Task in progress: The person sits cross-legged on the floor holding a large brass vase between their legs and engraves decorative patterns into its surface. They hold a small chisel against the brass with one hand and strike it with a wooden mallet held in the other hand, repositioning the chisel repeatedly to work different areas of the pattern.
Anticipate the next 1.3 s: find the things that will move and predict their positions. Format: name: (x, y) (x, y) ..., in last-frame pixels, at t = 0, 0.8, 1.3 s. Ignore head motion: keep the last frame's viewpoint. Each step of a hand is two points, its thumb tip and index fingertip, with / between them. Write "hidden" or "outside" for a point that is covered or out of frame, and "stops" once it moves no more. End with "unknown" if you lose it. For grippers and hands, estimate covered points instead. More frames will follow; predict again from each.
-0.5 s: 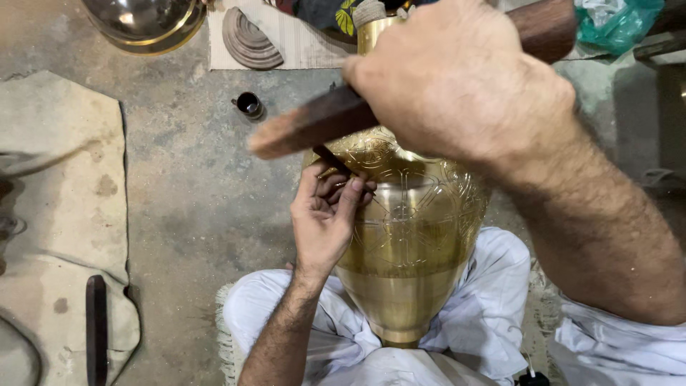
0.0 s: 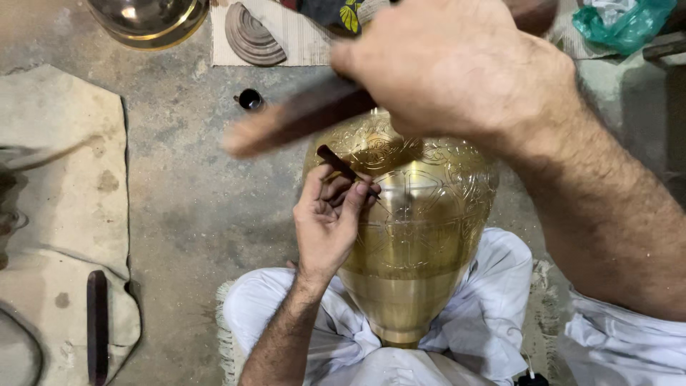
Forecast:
dark wooden bar mallet: (341, 99) (312, 50) (330, 67)
right hand: (390, 87)/(362, 59) (364, 72)/(333, 35) (402, 101)/(372, 80)

